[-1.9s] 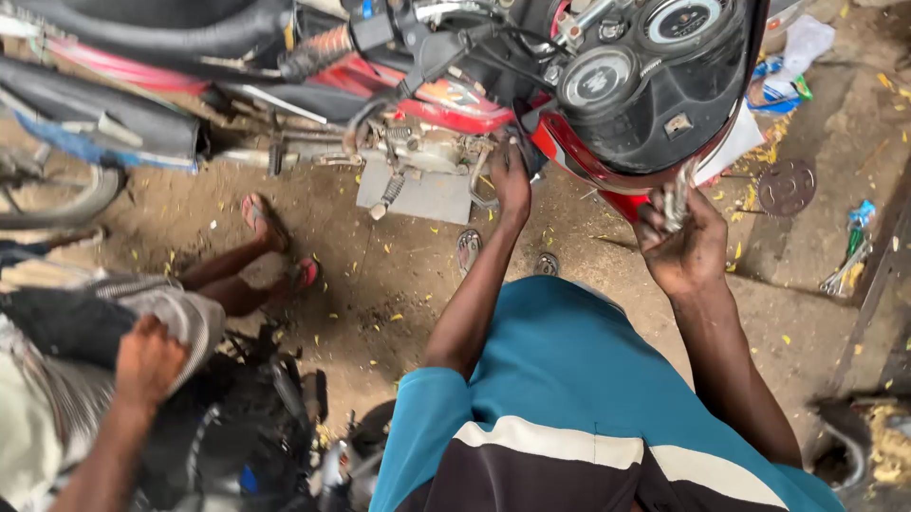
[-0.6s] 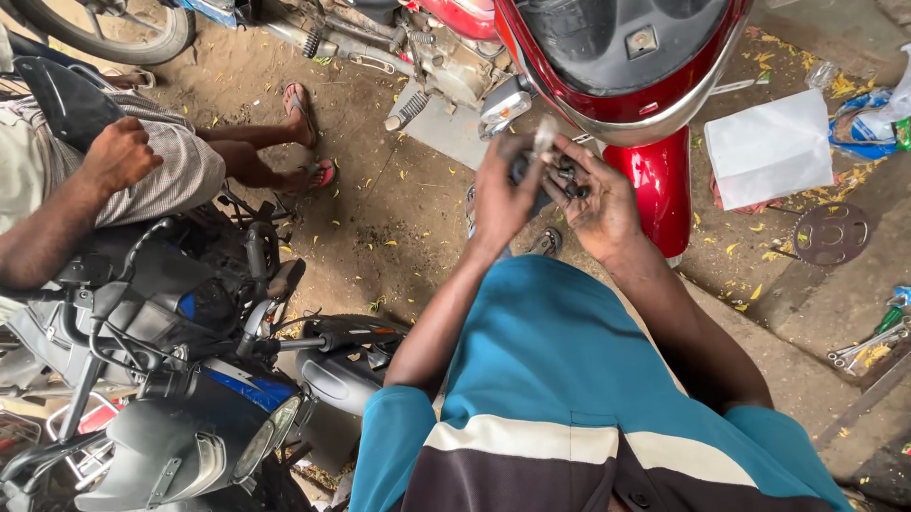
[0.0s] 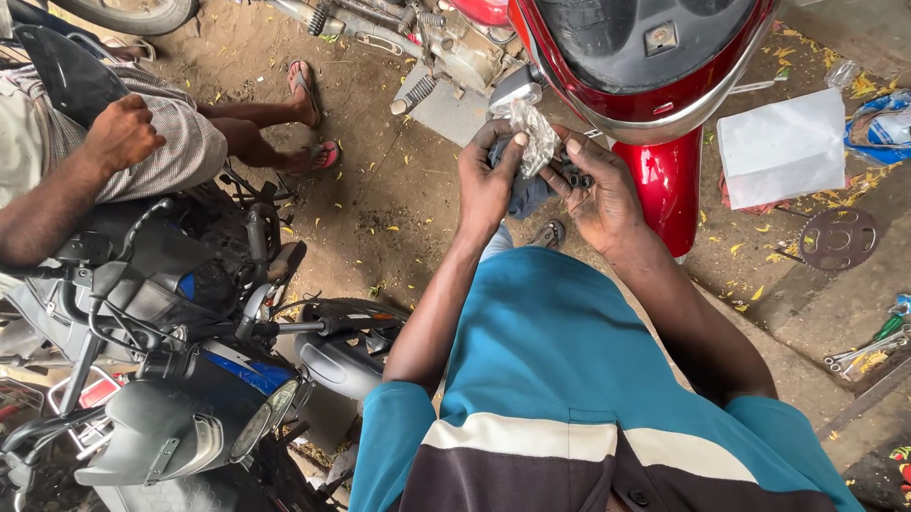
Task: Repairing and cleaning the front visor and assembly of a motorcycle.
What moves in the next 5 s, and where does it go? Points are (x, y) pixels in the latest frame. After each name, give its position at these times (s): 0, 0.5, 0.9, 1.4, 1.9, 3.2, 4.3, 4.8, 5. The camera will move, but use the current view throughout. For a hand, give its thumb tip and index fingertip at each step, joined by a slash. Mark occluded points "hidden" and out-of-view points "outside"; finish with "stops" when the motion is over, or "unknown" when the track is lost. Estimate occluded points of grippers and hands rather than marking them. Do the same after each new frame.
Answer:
small clear plastic bag of screws: (534, 137) (541, 132) (534, 127) (534, 120) (529, 117) (537, 123) (553, 119) stops
left hand: (522, 139)/(523, 134) (517, 138)/(524, 139) (516, 140)/(526, 131) (518, 143)/(524, 149) (528, 156)/(530, 155) (540, 162)/(538, 160) (539, 162)/(538, 156) stops
right hand: (575, 145)/(558, 130) (570, 143)/(567, 136) (577, 140)/(572, 132) (572, 146)/(577, 129) (581, 140)/(578, 127) (568, 147)/(566, 132) (582, 143)/(581, 143) (586, 144)/(581, 134) (589, 145)/(585, 136)

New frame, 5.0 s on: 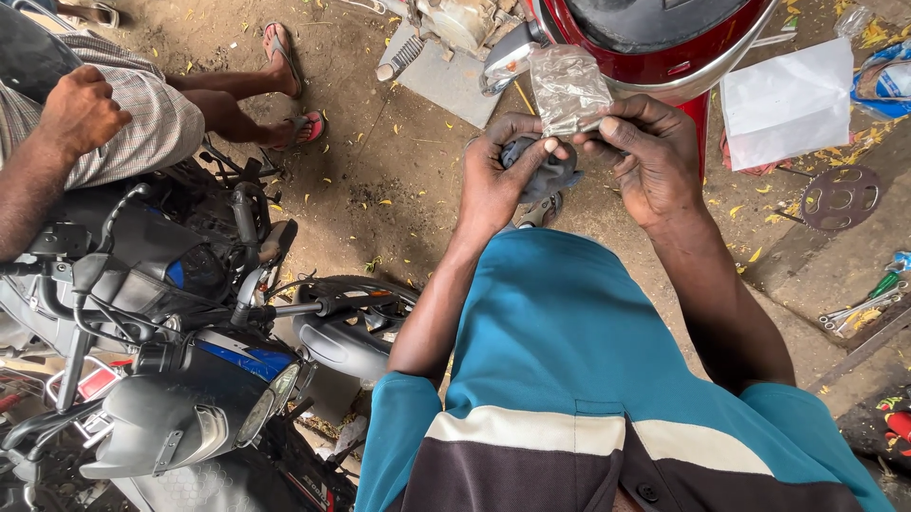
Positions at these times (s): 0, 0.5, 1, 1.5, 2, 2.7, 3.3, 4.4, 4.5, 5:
dark grey-blue cloth rag: (545, 169) (548, 169) (550, 180) (558, 178) (496, 50) outside outside outside (446, 61) (555, 183)
small clear plastic bag of screws: (569, 91) (568, 87) (571, 100) (597, 107) (686, 89) (651, 89) (600, 96) (601, 89) (607, 86) (614, 108)
small black rubber grommets: hidden hidden (611, 151) hidden hidden hidden hidden hidden hidden (623, 170)
left hand: (551, 143)/(550, 130) (550, 130)/(552, 124) (556, 136)/(557, 133) (568, 145)/(557, 121) (476, 50)/(460, 45) outside outside outside (427, 15)/(440, 17) (582, 124)/(579, 122)
right hand: (611, 122)/(606, 112) (614, 118)/(598, 118) (618, 111)/(583, 112) (587, 140)/(580, 137) (665, 113)/(666, 110) (628, 108)/(628, 107) (579, 110)/(581, 110) (580, 101)/(577, 106) (584, 101)/(580, 107) (659, 127)/(610, 117)

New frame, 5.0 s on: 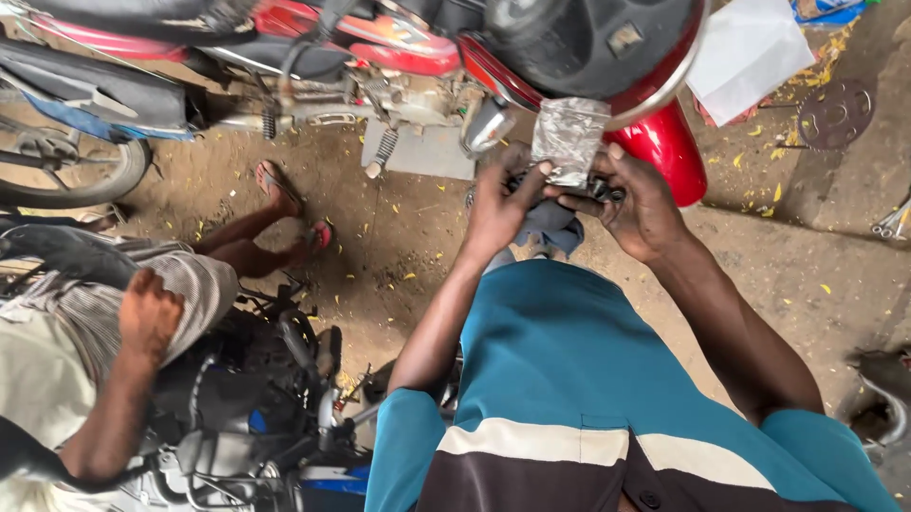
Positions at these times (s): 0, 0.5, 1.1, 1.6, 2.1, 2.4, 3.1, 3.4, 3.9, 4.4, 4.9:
dark grey-blue cloth rag: (547, 223) (583, 233) (571, 237) (542, 246) (526, 236) (564, 256) (540, 251) (551, 266) (567, 256) stops
small clear plastic bag of screws: (569, 141) (582, 151) (581, 151) (563, 183) (577, 184) (566, 194) (555, 202) (558, 201) (575, 202) (581, 198) (582, 197)
left hand: (548, 166)/(544, 163) (580, 184)/(574, 172) (561, 181)/(561, 167) (533, 196)/(537, 202) (527, 194)/(522, 186) (558, 200)/(558, 207) (531, 203)/(534, 195) (534, 195)/(552, 196) (556, 204)/(564, 202) (557, 197)/(558, 197) (554, 185)/(563, 190)
right hand: (617, 144)/(569, 147) (614, 193)/(590, 178) (664, 149)/(669, 192) (601, 181)/(596, 176) (589, 198)/(593, 185) (573, 211)/(578, 203) (562, 210)/(553, 196) (563, 216)/(553, 202) (597, 209)/(601, 205) (588, 206)/(598, 198) (597, 202)/(610, 204)

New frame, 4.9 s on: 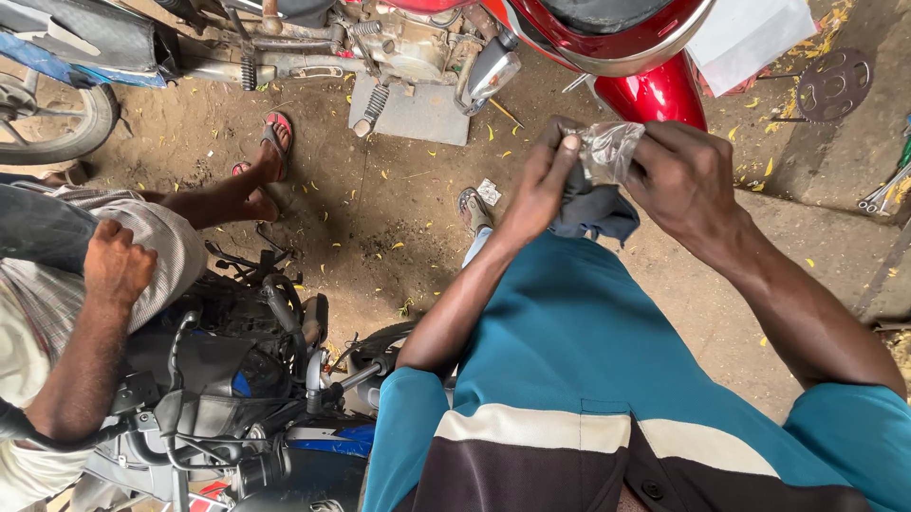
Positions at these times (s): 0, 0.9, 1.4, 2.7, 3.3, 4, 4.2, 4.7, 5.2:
dark grey-blue cloth rag: (594, 210) (524, 177) hidden (524, 146) (532, 148) (536, 144) (535, 144) (537, 140) (530, 144)
small clear plastic bag of screws: (608, 151) (604, 195) (590, 166) hidden (590, 170) stops
small silver screw: hidden (626, 102) (626, 104) (616, 111) (610, 115) stops
left hand: (579, 137)/(586, 144) (624, 169)/(601, 116) (611, 159)/(587, 107) (616, 153)/(608, 118) (619, 154)/(610, 122) (620, 161)/(614, 124) stops
right hand: (624, 157)/(639, 159) (641, 99)/(617, 110) (641, 103)/(617, 108) (628, 123)/(623, 115) (627, 124)/(619, 122) (626, 127)/(617, 121) (627, 127)/(617, 124) (632, 129)/(620, 120) (624, 135)/(616, 121)

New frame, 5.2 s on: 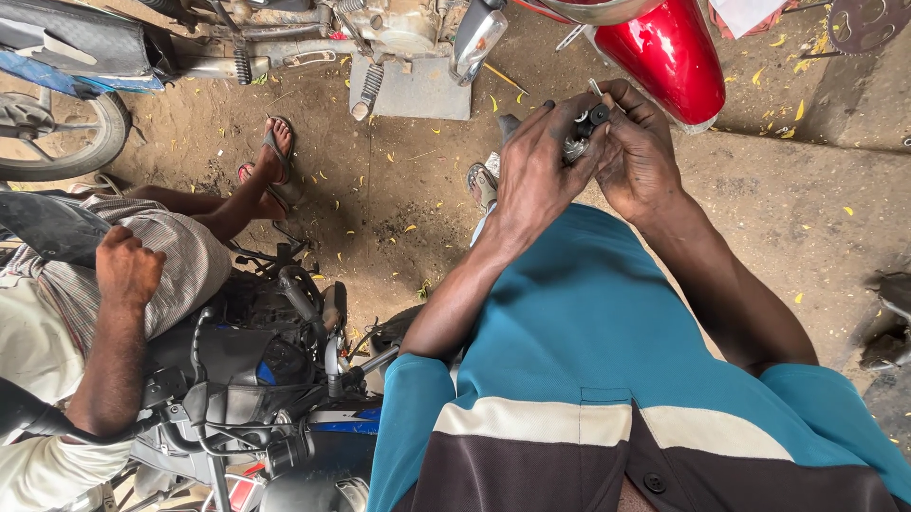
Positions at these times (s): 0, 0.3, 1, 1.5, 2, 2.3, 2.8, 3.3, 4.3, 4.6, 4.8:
dark grey-blue cloth rag: (508, 125) (513, 123) (584, 190) (568, 224) (560, 228) (558, 233) (552, 231) (531, 197) (502, 130) (511, 113) (496, 118)
small clear plastic bag of screws: (574, 149) (570, 151) (556, 171) (532, 185) (525, 187) (527, 186) (526, 180) (506, 157) (398, 182) (381, 185) (362, 196)
small black rubber grommets: (595, 117) (593, 119) (577, 134) (552, 145) (552, 146) (554, 148) (545, 147) (514, 107) (370, 145) (352, 145) (337, 156)
small silver screw: (595, 88) (596, 91) (593, 104) (579, 123) (566, 141) (559, 151) (548, 143) hidden hidden hidden hidden
left hand: (606, 134)/(591, 95) (604, 138)/(590, 100) (589, 152)/(583, 113) (554, 155)/(561, 139) (547, 152)/(560, 138) (549, 152)/(565, 142) (536, 148)/(554, 139) (507, 116)/(522, 94) (362, 160)/(365, 129) (343, 164)/(347, 129) (329, 173)/(335, 139)
right hand: (607, 105)/(598, 90) (612, 103)/(601, 94) (609, 112)/(603, 102) (645, 94)/(626, 114) (561, 160)/(559, 143) (564, 161)/(567, 147) (561, 150)/(562, 137) (533, 206)/(546, 150) (511, 121)/(463, 79) (520, 103)/(477, 77) (508, 100)/(474, 75)

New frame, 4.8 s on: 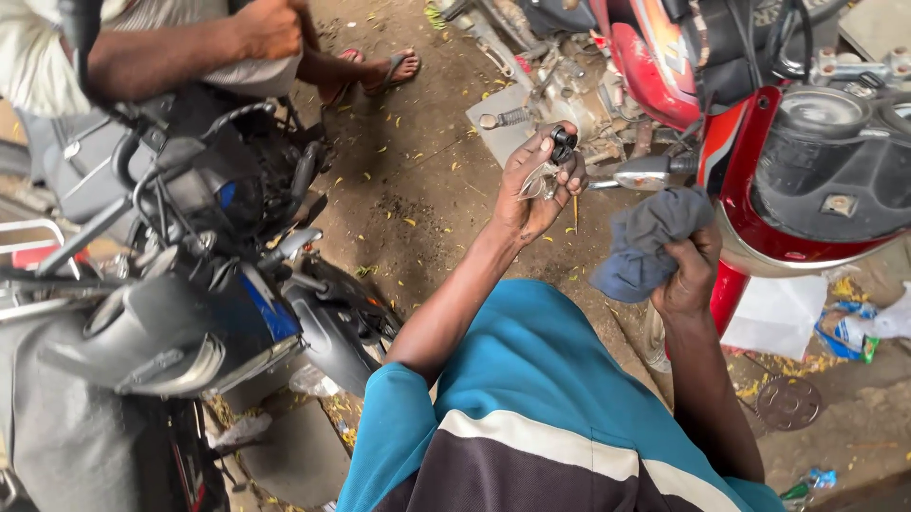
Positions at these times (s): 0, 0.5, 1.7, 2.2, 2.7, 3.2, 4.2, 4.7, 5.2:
dark grey-blue cloth rag: (649, 243) (610, 252) (578, 252) (607, 286) (596, 295) (585, 285) (603, 296) (723, 200) hidden
small clear plastic bag of screws: (538, 179) (508, 174) (526, 222) (549, 217) (564, 216) (589, 238) (610, 254) (544, 200) (490, 178)
small black rubber grommets: (562, 142) (538, 145) (567, 208) (581, 197) (594, 187) (606, 207) hidden hidden hidden
left hand: (546, 143)/(572, 133) (524, 139)/(551, 139) (556, 199)/(582, 207) (571, 189)/(593, 201) (584, 180)/(603, 194) (599, 205)/(613, 204) (598, 256)/(588, 255) (545, 211)/(543, 213) (492, 187)/(482, 201)
right hand: (669, 244)/(673, 208) (653, 234)/(638, 215) (571, 224)/(586, 210) (634, 249)/(629, 242) (617, 263)/(627, 272) (592, 251)/(598, 258) (608, 265)/(610, 260) (773, 188)/(768, 175) outside

